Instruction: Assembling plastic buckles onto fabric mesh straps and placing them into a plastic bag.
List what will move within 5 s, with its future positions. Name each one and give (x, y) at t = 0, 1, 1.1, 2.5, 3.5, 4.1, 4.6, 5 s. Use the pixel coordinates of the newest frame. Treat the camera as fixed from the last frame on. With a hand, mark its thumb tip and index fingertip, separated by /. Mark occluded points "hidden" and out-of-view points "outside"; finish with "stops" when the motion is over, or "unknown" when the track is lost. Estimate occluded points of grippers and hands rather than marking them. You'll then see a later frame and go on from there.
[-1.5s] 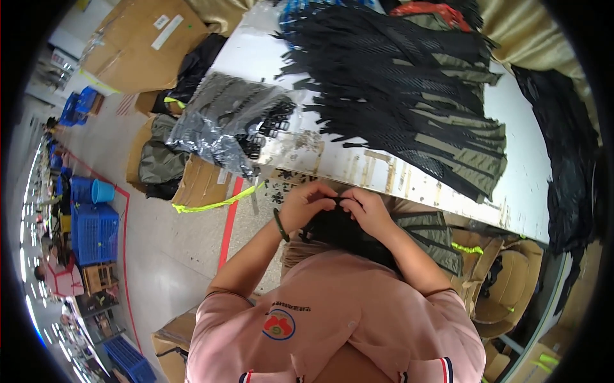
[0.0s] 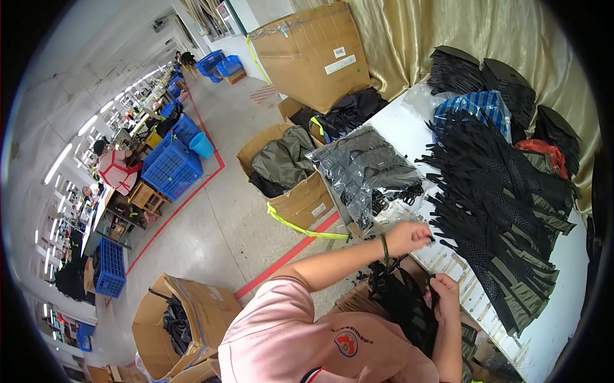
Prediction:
black mesh strap panel with olive fabric: (414, 308) (417, 318) (417, 318) (421, 317) (419, 323) (417, 319) stops
small black plastic buckle: (431, 238) (436, 281) (436, 282) (444, 278) (443, 282) (441, 279) (437, 273) (434, 277)
left hand: (427, 244)/(428, 240) (430, 285)/(436, 279) (429, 285)/(437, 279) (434, 283)/(445, 275) (433, 287)/(444, 278) (433, 282)/(441, 277) (432, 274)/(437, 270) (435, 278)/(433, 281)
right hand: (432, 281)/(430, 282) (437, 289)/(434, 288) (439, 288)/(436, 287) (447, 280)/(443, 281) (444, 286)/(441, 285) (443, 284)/(450, 275) (434, 288)/(435, 282) (436, 290)/(438, 287)

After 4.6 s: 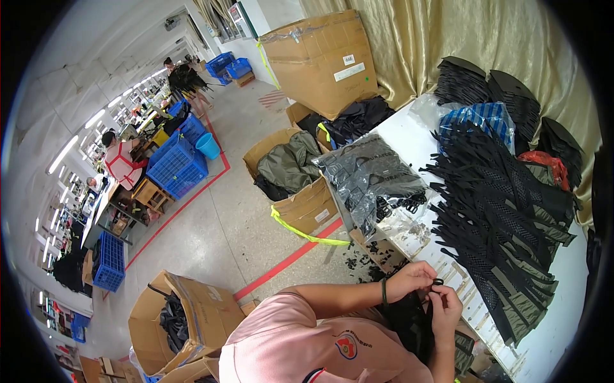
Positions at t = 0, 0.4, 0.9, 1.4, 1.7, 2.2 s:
small black plastic buckle: (437, 282) (434, 285) (436, 288) (436, 300) (440, 300) (432, 302)
left hand: (432, 281)/(438, 279) (435, 286)/(433, 289) (435, 292)/(434, 290) (431, 306)/(432, 301) (432, 310)/(435, 302) (427, 306)/(431, 302)
right hand: (433, 295)/(435, 290) (436, 298)/(437, 295) (431, 302)/(439, 297) (429, 308)/(440, 305) (436, 305)/(446, 304) (439, 298)/(436, 299)

